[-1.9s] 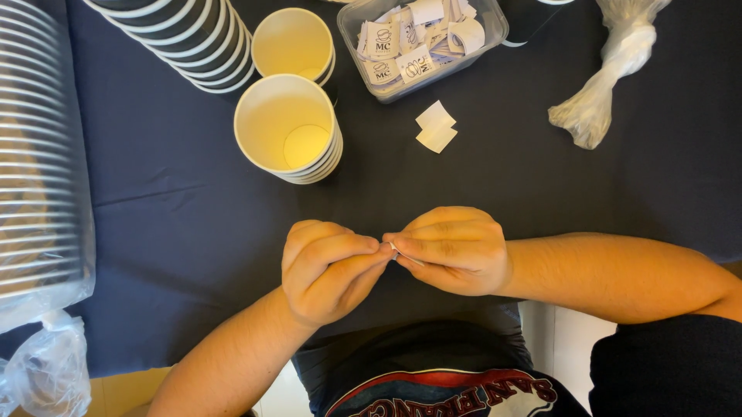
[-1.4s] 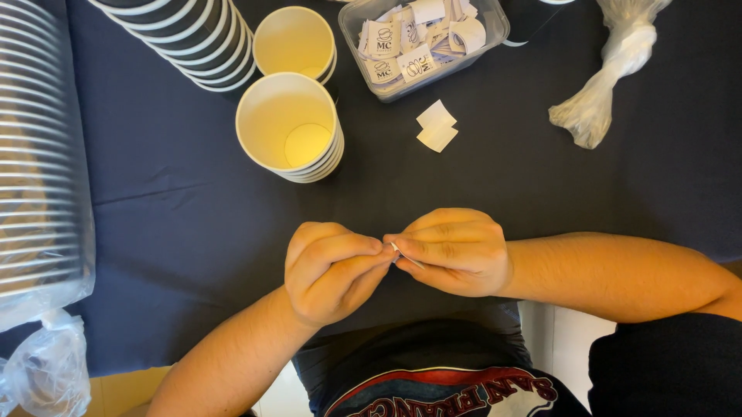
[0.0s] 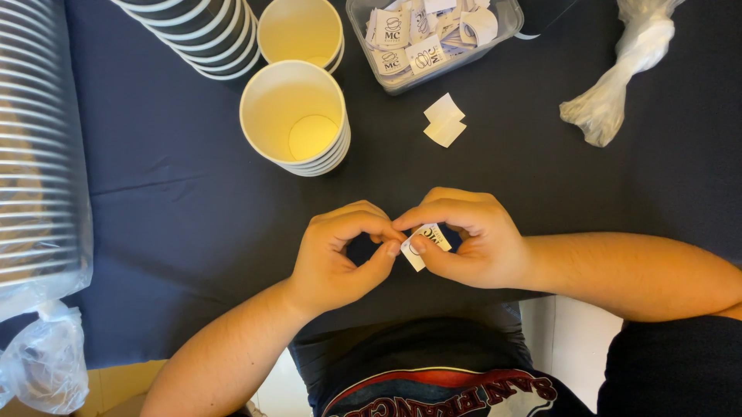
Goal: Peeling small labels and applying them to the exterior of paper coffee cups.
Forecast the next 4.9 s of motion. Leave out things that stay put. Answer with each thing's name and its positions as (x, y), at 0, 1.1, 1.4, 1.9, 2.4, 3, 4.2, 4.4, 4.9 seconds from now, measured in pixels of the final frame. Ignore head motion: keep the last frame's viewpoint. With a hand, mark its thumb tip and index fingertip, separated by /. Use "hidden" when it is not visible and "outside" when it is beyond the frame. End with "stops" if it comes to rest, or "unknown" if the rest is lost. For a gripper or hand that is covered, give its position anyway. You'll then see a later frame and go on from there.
white MC logo label: (425, 246) (436, 240) (439, 241) (440, 245) (442, 246) (439, 245) (405, 236) (409, 229) (408, 231)
right hand: (413, 238)/(399, 224) (412, 244)/(400, 217) (414, 245)/(404, 219) (414, 246)/(407, 220) (413, 246)/(406, 222) (411, 249)/(403, 230) (400, 236)/(398, 251) (407, 234)/(401, 249) (410, 246)/(404, 259)

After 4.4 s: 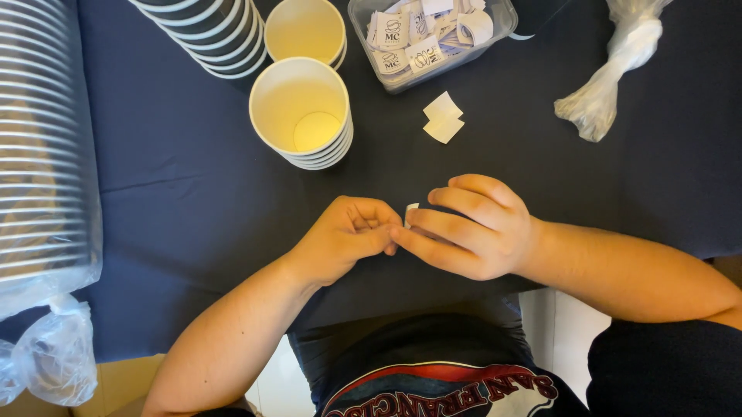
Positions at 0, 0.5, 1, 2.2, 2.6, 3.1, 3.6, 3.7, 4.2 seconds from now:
stack of black paper cups: (301, 114) (301, 114) (301, 114) (319, 114) (320, 111) (383, 131) (387, 131) (388, 131) (396, 141)
black paper cup: (320, 167) (320, 167) (320, 167) (351, 171) (356, 174) (393, 197) (396, 198) (396, 197) (403, 211)
black paper cup: hidden hidden hidden hidden (329, 128) (385, 158) (390, 163) (391, 164) (399, 181)
white MC logo label: (410, 217) (409, 218) (417, 234) (455, 148) (452, 163) (412, 216) (408, 211) (408, 210) (416, 224)
square label backing paper: hidden hidden (409, 246) (403, 183) stops
left hand: (397, 230)/(403, 235) (400, 235)/(406, 240) (394, 227)/(399, 228) (372, 169)/(307, 116) (325, 171)/(348, 129) (376, 193)/(381, 136) (403, 217)/(384, 138) (410, 222)/(387, 140) (406, 226)/(389, 146)
right hand: (408, 220)/(402, 233) (411, 231)/(406, 243) (425, 237)/(427, 242) (461, 142)/(473, 137) (470, 158)/(479, 151) (419, 218)/(442, 194) (417, 215)/(446, 198) (416, 216)/(448, 199) (407, 238)/(456, 200)

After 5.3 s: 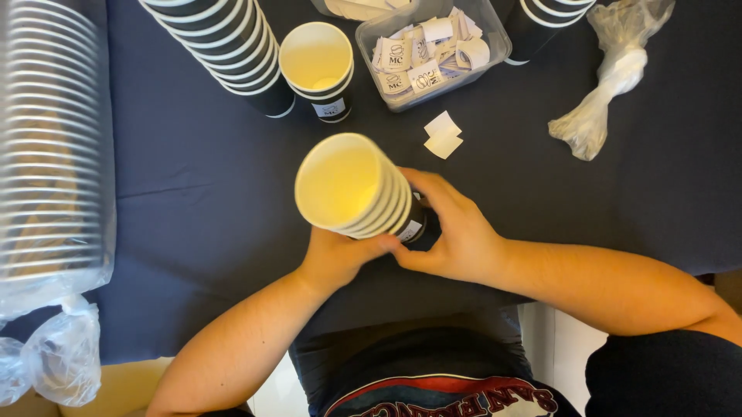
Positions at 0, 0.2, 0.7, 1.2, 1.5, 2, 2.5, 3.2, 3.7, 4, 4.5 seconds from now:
stack of black paper cups: (354, 189) (328, 192) (267, 173) (301, 151) (310, 153) (343, 146) (341, 139) stops
black paper cup: (414, 220) (407, 212) (394, 45) (295, 43) (314, 50) stops
black paper cup: (398, 210) (376, 203) (323, 194) (342, 188) (346, 192) (345, 189) (346, 184) (346, 184) hidden hidden hidden
white MC logo label: (410, 231) (405, 236) (419, 93) hidden hidden hidden hidden hidden hidden hidden hidden
white MC logo label: hidden hidden hidden hidden hidden hidden (413, 40) (430, 256) (430, 272) stops
left hand: (394, 240)/(380, 176) (389, 220)/(362, 173) (290, 212)/(287, 154) (337, 181)/(324, 150) (347, 182)/(331, 148) (372, 186)/(323, 124) (376, 191)/(282, 120) (415, 244)/(409, 242) (414, 253)/(410, 252) stops
right hand: (385, 239)/(397, 168) (393, 234)/(391, 174) (373, 94)/outside (336, 79)/(348, 1) (383, 45)/(381, 23) (393, 55)/(388, 50) (411, 48)/(416, 45) (420, 248)/(417, 244) (428, 266)/(422, 268) stops

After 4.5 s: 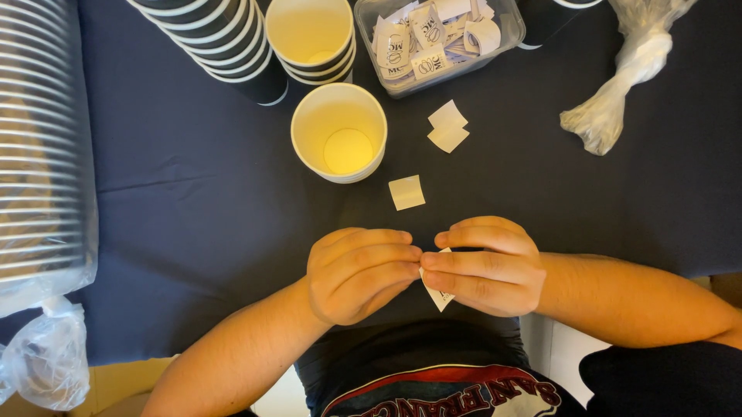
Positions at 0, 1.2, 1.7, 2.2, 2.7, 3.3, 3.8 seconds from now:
white MC logo label: (438, 287) (439, 261) (439, 265) (433, 266) (431, 258) stops
left hand: (416, 267)/(418, 268) (420, 261)/(422, 261) (418, 256)/(421, 261) (416, 250)/(414, 253) (416, 250)/(415, 253) (415, 253)/(414, 254) (412, 253)/(409, 255)
right hand: (435, 276)/(425, 278) (436, 271)/(440, 272) (432, 267)/(436, 265) (428, 272)/(430, 265) stops

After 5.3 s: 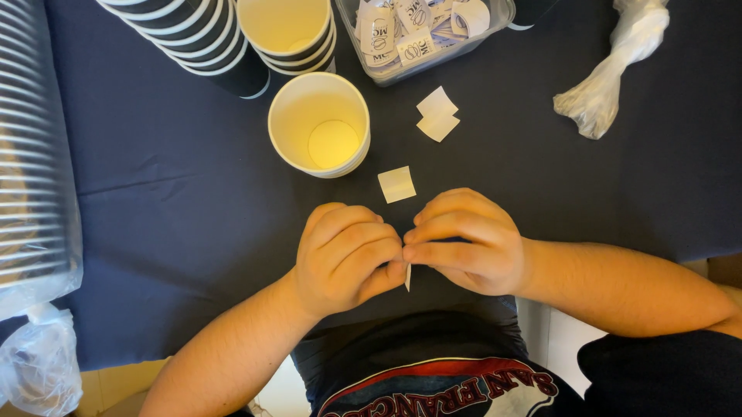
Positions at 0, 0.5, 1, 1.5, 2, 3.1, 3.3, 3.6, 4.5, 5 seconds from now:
stack of black paper cups: (319, 125) (319, 125) (319, 125) (319, 125) (314, 130) (370, 171) (377, 166) (371, 161) (390, 145) (391, 147)
black paper cup: hidden hidden hidden hidden (365, 163) (388, 221) (389, 217) (382, 209) (397, 200) (397, 201)
white MC logo label: (408, 269) (427, 266) (497, 162) (476, 150) (457, 165) (441, 184) (443, 202) (446, 229) (422, 205) (414, 207)
square label backing paper: hidden (416, 266) (429, 226) (400, 221) stops
left hand: (413, 244)/(399, 253) (406, 238)/(396, 250) (405, 221)/(405, 221) (357, 218)/(308, 204) (335, 178)/(308, 135) (369, 211)/(386, 158) (347, 190)/(377, 147) (344, 198)/(376, 158) (377, 189)/(380, 140) (394, 197)/(376, 144)
right hand: (415, 249)/(407, 256) (428, 245)/(422, 256) (504, 152)/(528, 143) (479, 153)/(478, 148) (463, 166)/(468, 144) (458, 193)/(451, 166) (457, 206)/(447, 186) (450, 221)/(446, 214) (426, 208)/(439, 195) (418, 210)/(433, 198)

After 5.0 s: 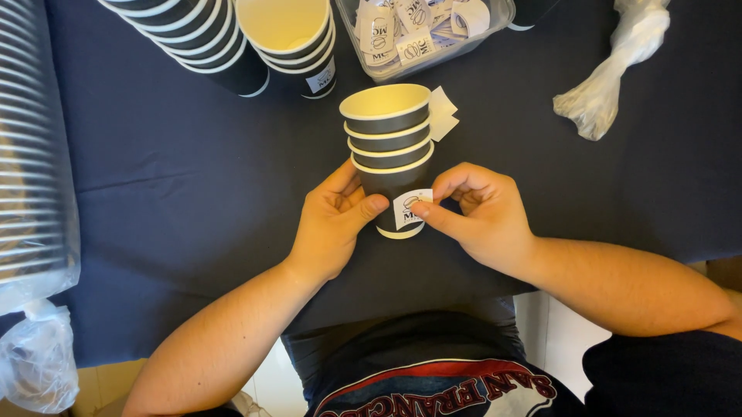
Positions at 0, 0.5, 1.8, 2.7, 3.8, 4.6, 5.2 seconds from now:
stack of black paper cups: (390, 147) (390, 147) (404, 164) outside (505, 146) (327, 103) (341, 112)
black paper cup: (395, 200) (395, 201) (405, 223) (294, 59) outside outside outside
white MC logo label: (412, 207) (410, 205) (405, 226) hidden hidden hidden hidden
square label backing paper: (395, 187) (395, 187) (395, 187) (395, 187) (395, 187) (395, 187) (462, 106)
square label backing paper: (398, 220) (398, 220) (398, 220) (398, 220) (398, 220) (396, 221) (465, 110)
square label backing paper: (444, 127) (444, 127) (444, 127) (444, 127) (444, 127) (444, 127) (458, 108)
left hand: (391, 197)/(374, 144) (399, 205)/(375, 144) (408, 229)/(395, 161) (326, 59)/outside (304, 1)/outside (354, 153)/(278, 84) (372, 160)/(303, 90)
right hand: (416, 210)/(431, 198) (414, 207)/(429, 199) (440, 198)/(454, 228) (445, 192)/(457, 182) (514, 175)/(539, 81) (387, 239)/(381, 157) (447, 117)/(451, 89)

